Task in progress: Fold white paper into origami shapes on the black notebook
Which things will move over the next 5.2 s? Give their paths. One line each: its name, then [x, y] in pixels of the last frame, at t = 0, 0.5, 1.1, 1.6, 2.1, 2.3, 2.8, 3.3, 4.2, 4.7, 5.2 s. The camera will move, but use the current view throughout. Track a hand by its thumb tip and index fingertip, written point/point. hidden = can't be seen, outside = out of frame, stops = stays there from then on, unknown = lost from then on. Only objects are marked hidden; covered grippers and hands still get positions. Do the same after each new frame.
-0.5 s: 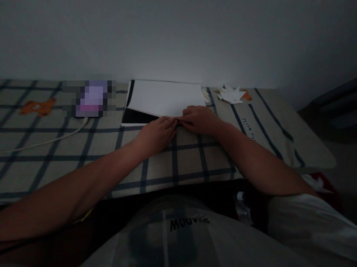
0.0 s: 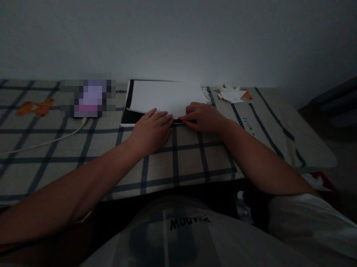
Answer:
left hand: [170, 128]/[175, 120] [170, 128]/[173, 118] [170, 130]/[170, 117] [171, 131]/[170, 118] [169, 133]/[165, 118] [168, 134]/[164, 118] [168, 133]/[164, 118] [166, 134]/[165, 118] [161, 132]/[144, 114] [171, 139]/[168, 120] [172, 137]/[168, 120]
right hand: [183, 122]/[178, 121] [184, 121]/[178, 121] [181, 123]/[175, 122] [181, 123]/[175, 123] [180, 122]/[176, 122] [181, 122]/[176, 122] [180, 122]/[177, 123] [180, 122]/[177, 124] [181, 123]/[176, 122] [178, 124]/[170, 123] [178, 122]/[171, 122]

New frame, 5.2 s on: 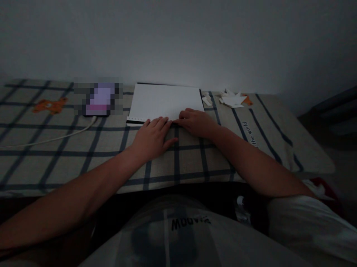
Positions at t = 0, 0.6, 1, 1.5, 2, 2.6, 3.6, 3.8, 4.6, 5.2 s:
white paper sheet: [167, 103] [168, 103] [169, 102] [168, 104] [167, 103] [168, 103] [167, 103] [167, 103] [160, 105] [160, 104]
left hand: [175, 137]/[172, 122] [182, 138]/[173, 122] [182, 136]/[175, 120] [183, 135]/[176, 119] [182, 134]/[176, 119] [181, 133]/[176, 119] stops
right hand: [181, 123]/[173, 124] [181, 122]/[180, 123] [181, 125]/[180, 125] [183, 123]/[182, 124] [187, 122]/[185, 123] [191, 120]/[190, 122] [194, 120]/[191, 119] [189, 122]/[184, 119] [187, 125]/[180, 119] [188, 124]/[183, 120]

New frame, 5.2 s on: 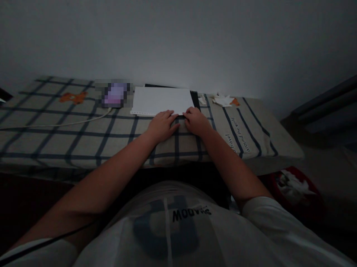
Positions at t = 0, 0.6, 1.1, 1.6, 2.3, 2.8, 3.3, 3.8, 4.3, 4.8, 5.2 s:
right hand: [186, 118]/[182, 116] [187, 118]/[184, 117] [188, 118]/[185, 116] [189, 115]/[189, 117] [184, 119]/[180, 118] [189, 117]/[187, 118] [187, 117]/[183, 118] [184, 118]/[180, 118] [183, 115]/[180, 116] [184, 115]/[180, 115] [188, 115]/[184, 116]

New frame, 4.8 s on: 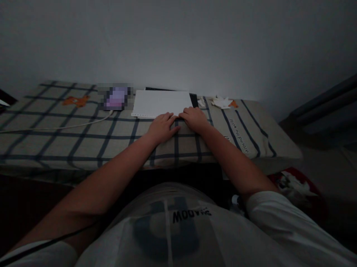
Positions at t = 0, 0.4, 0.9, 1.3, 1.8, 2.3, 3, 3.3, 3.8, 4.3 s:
left hand: [179, 126]/[177, 117] [179, 127]/[177, 118] [179, 126]/[177, 118] [179, 126]/[177, 117] [178, 126]/[177, 117] [179, 128]/[179, 118] [178, 127]/[176, 117] [173, 127]/[171, 117] [164, 127]/[161, 115] [159, 125]/[152, 114]
right hand: [183, 117]/[180, 117] [188, 117]/[184, 118] [196, 116]/[190, 118] [201, 116]/[196, 118] [202, 116]/[195, 112] [197, 115]/[191, 110] [189, 123]/[182, 120] stops

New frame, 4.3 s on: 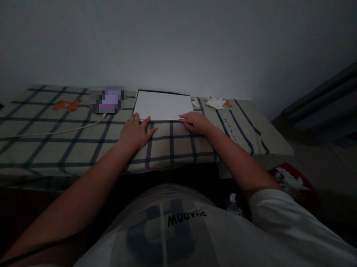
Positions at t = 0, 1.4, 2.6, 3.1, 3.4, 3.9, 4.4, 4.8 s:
white paper sheet: [163, 106] [162, 105] [156, 105] stops
left hand: [155, 128]/[147, 117] [168, 123]/[170, 117] [171, 111]/[169, 114] [172, 113]/[171, 115] [171, 112]/[170, 115] [169, 111]/[168, 114] [169, 111]/[168, 114] [172, 112]/[171, 113]
right hand: [184, 124]/[177, 121] [182, 118]/[181, 120] [178, 107]/[177, 108] [177, 111]/[176, 111] [181, 111]/[179, 111] [188, 110]/[187, 111] [189, 105]/[188, 107] [177, 110]/[177, 112]

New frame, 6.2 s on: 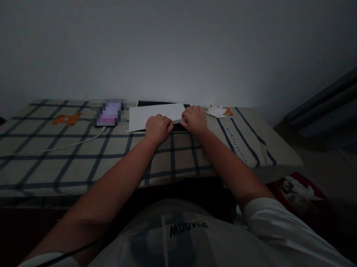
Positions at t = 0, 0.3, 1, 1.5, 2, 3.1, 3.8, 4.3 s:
white paper sheet: [157, 116] [157, 116] [158, 115] [159, 114] [160, 113] [163, 115] [169, 112] [169, 111]
left hand: [171, 123]/[169, 126] [172, 123]/[170, 126] [170, 121]/[170, 124] [169, 121]/[169, 123] [168, 121]/[168, 122] [171, 121]/[172, 124] [160, 117]/[161, 119] [156, 115]/[160, 115]
right hand: [182, 118]/[181, 119] [176, 122]/[176, 122] [176, 120]/[176, 122] [178, 119]/[178, 121] [177, 119]/[177, 120] [173, 121]/[173, 123] [176, 119]/[176, 121] [177, 117]/[177, 120]

